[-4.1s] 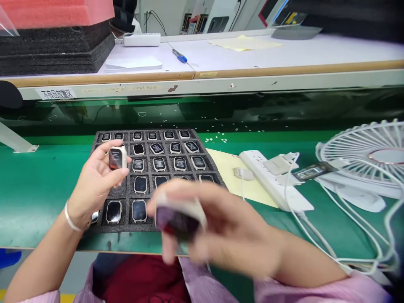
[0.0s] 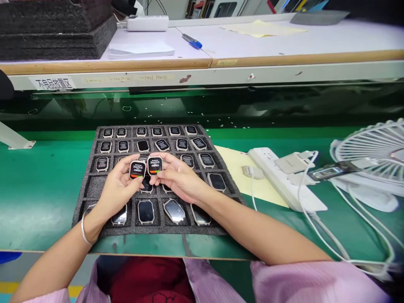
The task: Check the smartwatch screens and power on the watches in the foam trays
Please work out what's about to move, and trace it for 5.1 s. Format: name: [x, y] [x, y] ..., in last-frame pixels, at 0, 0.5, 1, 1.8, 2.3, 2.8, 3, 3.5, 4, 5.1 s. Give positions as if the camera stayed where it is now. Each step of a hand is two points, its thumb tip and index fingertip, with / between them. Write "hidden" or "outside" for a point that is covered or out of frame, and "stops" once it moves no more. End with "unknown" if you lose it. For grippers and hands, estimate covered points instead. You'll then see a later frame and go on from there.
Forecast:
silver square smartwatch: [137, 169] [141, 172] [141, 174] [140, 171] [140, 169] [137, 168] [136, 155] hidden hidden hidden
silver square smartwatch: [155, 166] [157, 165] [159, 166] [156, 165] [156, 166] [154, 166] [158, 151] outside hidden hidden
left hand: [145, 179]/[138, 157] [145, 180]/[139, 156] [143, 174]/[140, 162] [139, 171]/[139, 160] [142, 176]/[138, 155] [142, 179]/[137, 154] [140, 164]/[136, 136] unknown
right hand: [157, 177]/[151, 157] [158, 177]/[153, 157] [154, 170]/[153, 158] [157, 169]/[152, 156] [158, 178]/[152, 158] [156, 164]/[150, 156] [160, 139]/[151, 136] unknown

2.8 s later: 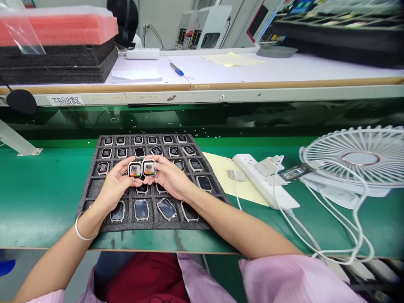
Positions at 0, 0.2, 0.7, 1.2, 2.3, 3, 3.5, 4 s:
silver square smartwatch: [135, 169] [134, 157] outside hidden hidden [142, 151] [144, 159] [147, 159]
silver square smartwatch: [149, 167] [152, 155] outside outside hidden [159, 150] [159, 157] [161, 158]
left hand: [139, 178]/[135, 158] [137, 164]/[134, 142] [122, 6]/outside [129, 8]/outside unknown
right hand: [151, 165]/[145, 159] [153, 144]/[146, 142] outside outside unknown

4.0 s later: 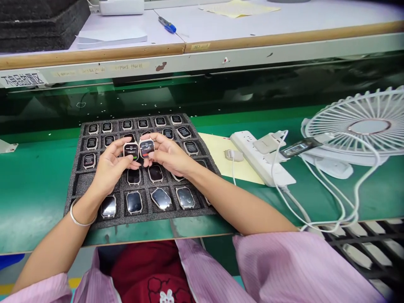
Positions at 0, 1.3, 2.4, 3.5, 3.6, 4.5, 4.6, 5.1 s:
silver square smartwatch: [131, 151] [131, 156] [84, 180] [86, 182] stops
silver square smartwatch: [147, 148] [148, 150] [115, 182] [102, 191] [102, 191] hidden hidden hidden
silver square smartwatch: [133, 175] [133, 175] [133, 175] [129, 162] [125, 157] [120, 162] stops
silver square smartwatch: [155, 173] [155, 173] hidden [150, 167] [144, 164] [137, 163] stops
left hand: [137, 156]/[131, 140] [130, 151]/[130, 145] [87, 187]/[85, 167] [134, 160]/[131, 155] [129, 150]/[128, 147] [129, 164]/[125, 150] stops
right hand: [147, 157]/[142, 140] [145, 153]/[142, 144] [119, 188]/[115, 171] [142, 171]/[147, 166] [135, 162]/[139, 159] [142, 167]/[131, 156] stops

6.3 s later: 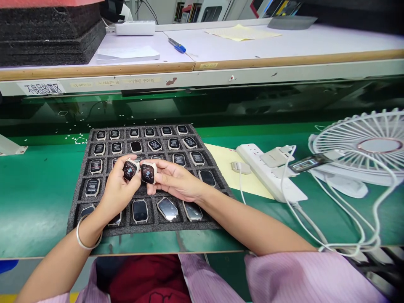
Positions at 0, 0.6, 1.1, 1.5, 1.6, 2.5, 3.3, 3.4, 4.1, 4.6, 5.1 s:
silver square smartwatch: [130, 169] [131, 169] [130, 169] [130, 167] [130, 167] [137, 170] stops
silver square smartwatch: [148, 173] [148, 174] [149, 174] [149, 172] [149, 168] [154, 167] stops
right hand: [155, 177]/[141, 165] [156, 177]/[141, 165] [156, 176]/[141, 165] [155, 175]/[142, 162] [154, 170]/[142, 158] [152, 171]/[148, 159] stops

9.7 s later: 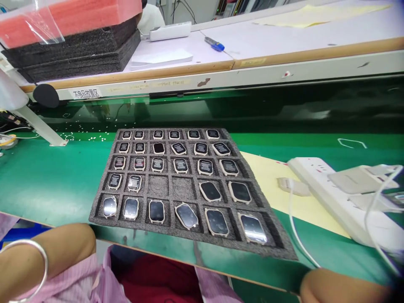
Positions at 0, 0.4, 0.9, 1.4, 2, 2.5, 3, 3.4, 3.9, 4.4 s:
silver square smartwatch: hidden [125, 143] [152, 158] [161, 164] [162, 165] [160, 162] [159, 163] [156, 91] hidden hidden
silver square smartwatch: hidden hidden [175, 160] [177, 164] [178, 164] [176, 163] [175, 164] [185, 91] hidden hidden

